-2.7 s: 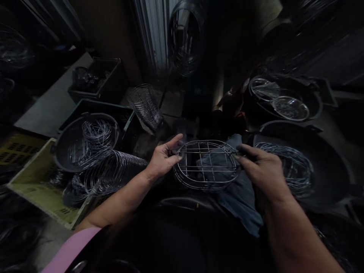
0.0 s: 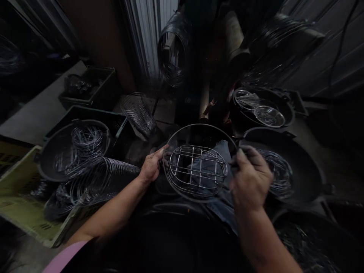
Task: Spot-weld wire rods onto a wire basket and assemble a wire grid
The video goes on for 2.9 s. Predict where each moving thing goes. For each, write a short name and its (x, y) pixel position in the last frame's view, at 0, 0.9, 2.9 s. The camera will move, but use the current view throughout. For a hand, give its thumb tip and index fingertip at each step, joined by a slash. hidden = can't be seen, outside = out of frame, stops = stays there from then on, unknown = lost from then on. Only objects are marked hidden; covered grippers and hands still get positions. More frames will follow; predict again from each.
round wire ring: (201, 162) (198, 170) (202, 169)
left hand: (165, 150)/(168, 146) (171, 152)/(173, 141) (98, 176)/(92, 160)

